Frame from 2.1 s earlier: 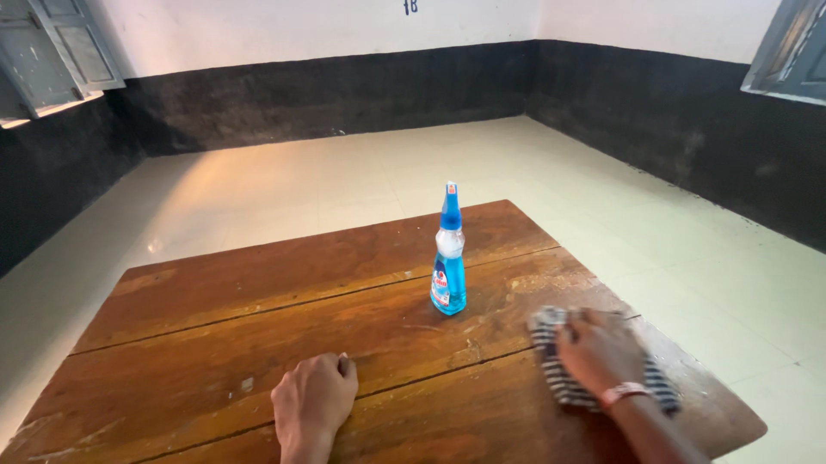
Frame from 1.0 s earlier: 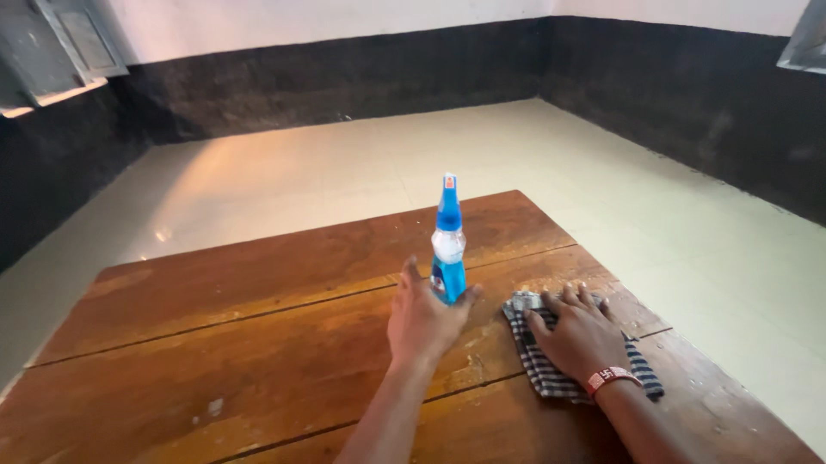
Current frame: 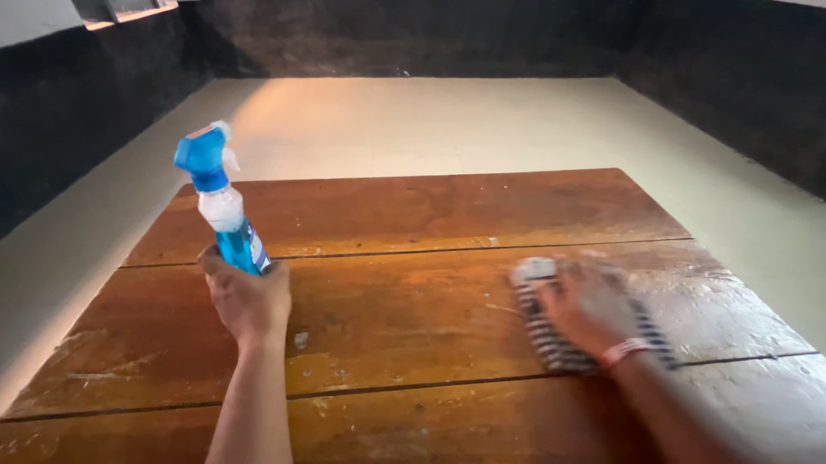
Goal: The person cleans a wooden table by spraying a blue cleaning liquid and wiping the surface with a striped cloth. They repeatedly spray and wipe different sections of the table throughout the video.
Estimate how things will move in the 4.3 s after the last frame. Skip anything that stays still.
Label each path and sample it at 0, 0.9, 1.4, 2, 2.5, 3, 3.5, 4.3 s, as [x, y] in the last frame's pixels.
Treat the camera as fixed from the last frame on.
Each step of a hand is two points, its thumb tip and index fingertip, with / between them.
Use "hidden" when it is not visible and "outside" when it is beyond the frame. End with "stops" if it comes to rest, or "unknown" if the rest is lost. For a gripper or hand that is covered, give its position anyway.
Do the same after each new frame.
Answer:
striped checked cloth: [583, 317] [488, 272] [490, 222] [368, 221] [541, 211] [485, 233] [511, 233] [603, 229]
left hand: [276, 266]/[217, 250] [324, 235]/[297, 221] [311, 232]/[306, 222] [314, 233]/[306, 222] [328, 237]/[324, 227] [327, 235]/[325, 230] [331, 235]/[328, 227] [337, 242]/[335, 237]
right hand: [539, 286]/[557, 258] [448, 254]/[458, 247] [455, 206]/[458, 186] [334, 225]/[329, 204] [505, 203]/[514, 184] [461, 247]/[450, 239] [497, 219]/[494, 197] [564, 208]/[573, 196]

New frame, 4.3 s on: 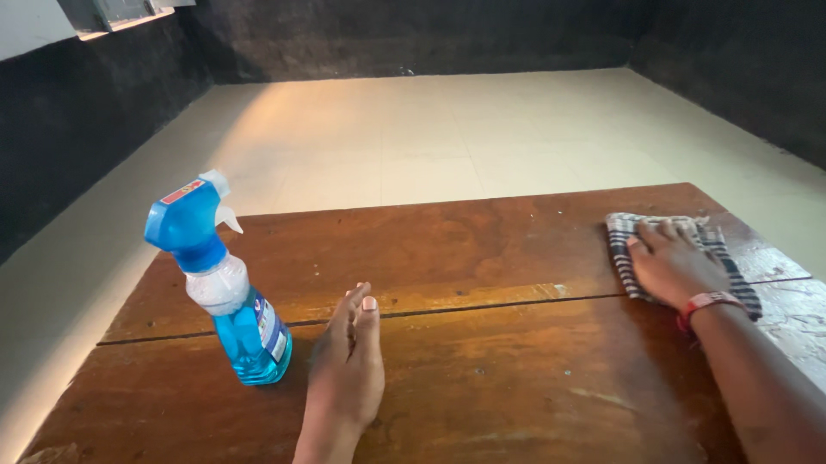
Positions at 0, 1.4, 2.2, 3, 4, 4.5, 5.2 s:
striped checked cloth: [679, 264] [436, 260] [737, 261] [778, 297] [626, 313] [688, 284] [611, 378]
left hand: [366, 305]/[361, 290] [367, 291]/[381, 292] [390, 282]/[391, 290] [392, 298]/[406, 299] [397, 300]/[409, 300] [392, 292]/[400, 289] [396, 291]/[398, 291]
right hand: [628, 240]/[634, 222] [386, 264]/[387, 228] [694, 263]/[680, 239] [712, 290]/[703, 242] [568, 300]/[580, 257] [639, 274]/[635, 238] [576, 386]/[551, 339]

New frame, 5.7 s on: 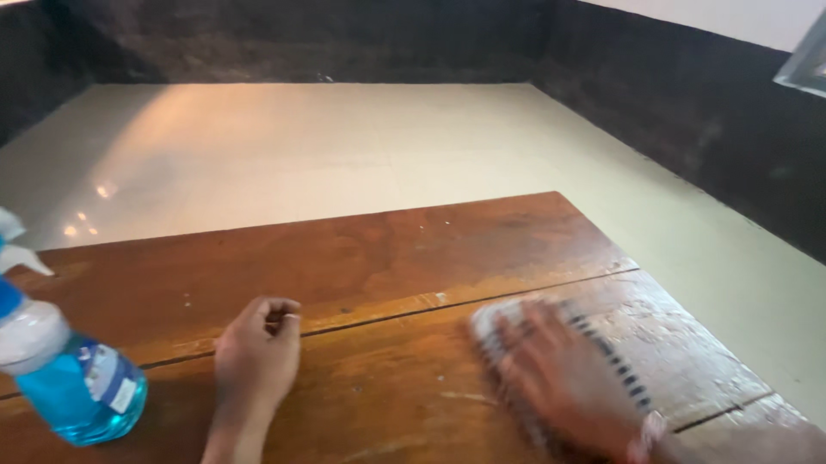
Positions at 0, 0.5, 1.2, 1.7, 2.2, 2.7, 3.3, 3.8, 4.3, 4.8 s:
striped checked cloth: [558, 371] [680, 343] [523, 393] [507, 296] [504, 382] [423, 399] [389, 399] [497, 372] [499, 375] [487, 375]
right hand: [514, 367]/[507, 319] [635, 341]/[629, 304] [507, 370]/[518, 340] [548, 285]/[531, 267] [486, 333]/[483, 333] [371, 400]/[368, 343] [316, 357]/[318, 308] [438, 301]/[455, 271] [487, 307]/[497, 290] [505, 371]/[501, 363]

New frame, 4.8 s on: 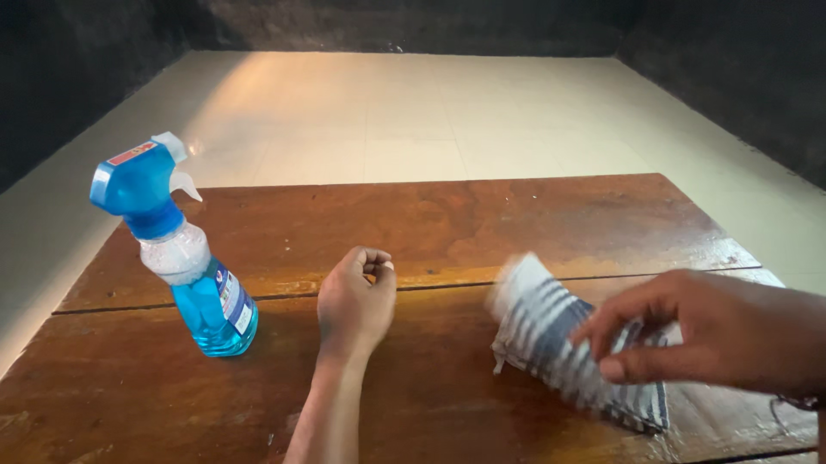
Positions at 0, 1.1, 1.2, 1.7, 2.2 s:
striped checked cloth: [578, 348] [471, 357] [462, 359] [603, 305] [594, 373]
left hand: [386, 265]/[384, 264] [384, 260]/[381, 260] [384, 260]/[381, 260] [388, 260]/[386, 261] [403, 311]/[398, 306]
right hand: [603, 346]/[594, 338] [417, 368]/[412, 305] [410, 374]/[395, 315] [548, 275]/[571, 236] [542, 355]/[529, 309]

